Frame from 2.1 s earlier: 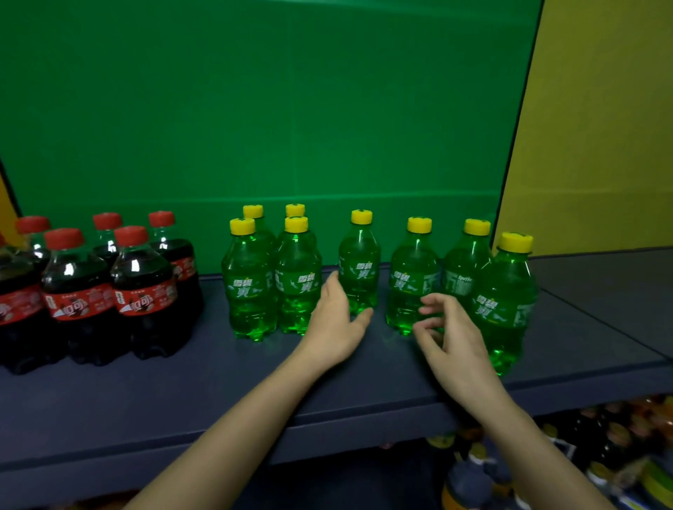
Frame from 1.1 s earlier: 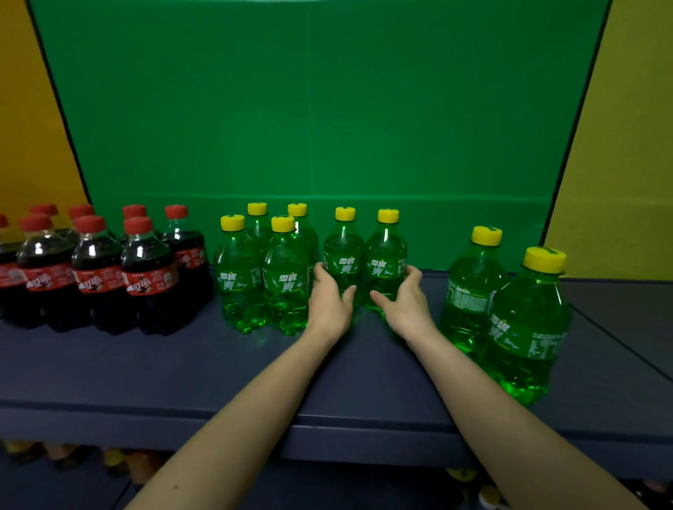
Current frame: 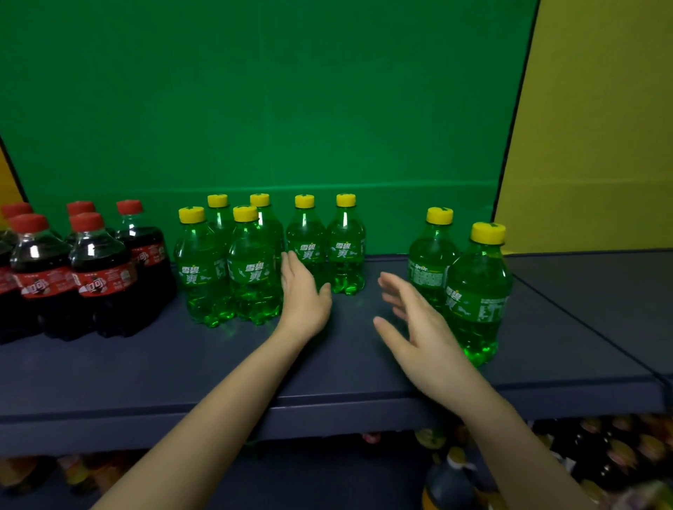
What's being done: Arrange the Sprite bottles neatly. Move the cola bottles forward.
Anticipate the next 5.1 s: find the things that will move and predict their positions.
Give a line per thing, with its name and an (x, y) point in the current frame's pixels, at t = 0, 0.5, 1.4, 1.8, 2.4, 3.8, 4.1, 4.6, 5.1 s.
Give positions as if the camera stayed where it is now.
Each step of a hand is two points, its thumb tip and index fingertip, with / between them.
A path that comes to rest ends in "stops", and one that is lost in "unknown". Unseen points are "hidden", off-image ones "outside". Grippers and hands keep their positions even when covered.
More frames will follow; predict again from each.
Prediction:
green Sprite bottle with yellow cap: (431, 266) (428, 270) (398, 277) (369, 281) (324, 277) (321, 264) stops
green Sprite bottle with yellow cap: (477, 294) (470, 294) (496, 291) (445, 283) (374, 275) (369, 266) (371, 266) (363, 264) (359, 262)
left hand: (325, 282)/(289, 248) (429, 324)/(404, 267) (424, 308)/(377, 249) (381, 312)/(366, 260) (334, 300)/(312, 262) (234, 289)/(193, 250) (230, 293)/(215, 249) (238, 290)/(216, 248) (125, 317)/(122, 306)
right hand: (373, 314)/(375, 267) (421, 326)/(506, 272) (472, 319)/(518, 274) (426, 313)/(457, 264) (360, 307)/(377, 255) (322, 290)/(355, 236) (315, 290)/(350, 242) (304, 281)/(352, 234) (344, 298)/(343, 284)

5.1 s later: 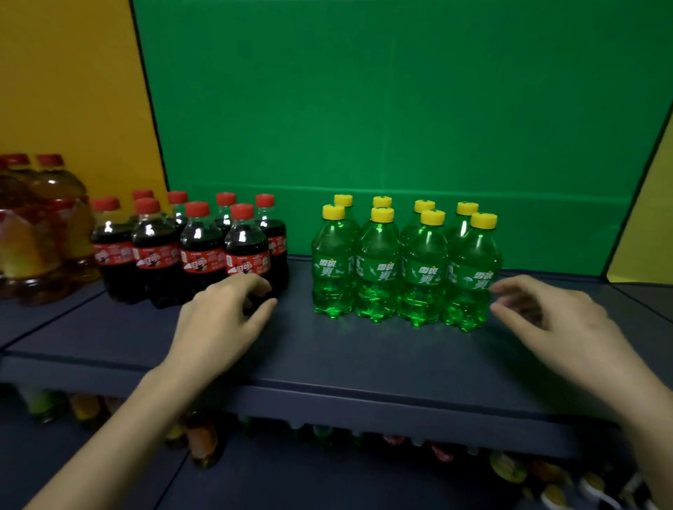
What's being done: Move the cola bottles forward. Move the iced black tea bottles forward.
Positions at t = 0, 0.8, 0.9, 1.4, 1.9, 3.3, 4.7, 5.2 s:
small cola bottle with red cap: (247, 258) (247, 258) (247, 258) (244, 261) (229, 258) (149, 251) hidden hidden
left hand: (276, 299)/(272, 288) (54, 298)/(57, 290) (67, 295)/(61, 275) (106, 273)/(123, 228) (129, 276)/(147, 224) outside outside outside
right hand: (489, 308)/(484, 293) (263, 311)/(267, 289) (251, 306)/(259, 280) (220, 273)/(273, 232) (178, 274)/(260, 225) (88, 302)/(94, 286) outside/(53, 222) outside/(53, 217)

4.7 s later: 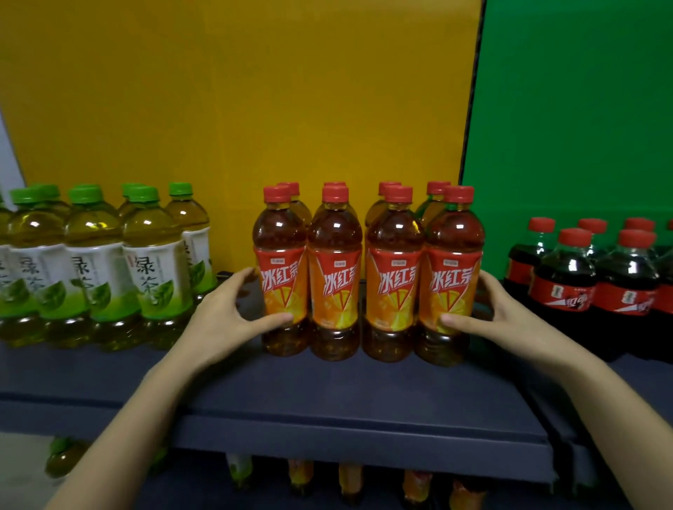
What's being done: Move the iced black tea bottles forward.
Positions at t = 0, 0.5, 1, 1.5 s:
iced black tea bottle with red cap: (451, 277) (445, 274) (443, 273) (419, 273)
left hand: (296, 320)/(263, 266) (312, 317)/(306, 266) (303, 316)/(288, 262) (128, 359)/(136, 350)
right hand: (441, 321)/(452, 262) (414, 314)/(430, 254) (422, 320)/(432, 269) (377, 346)/(396, 337)

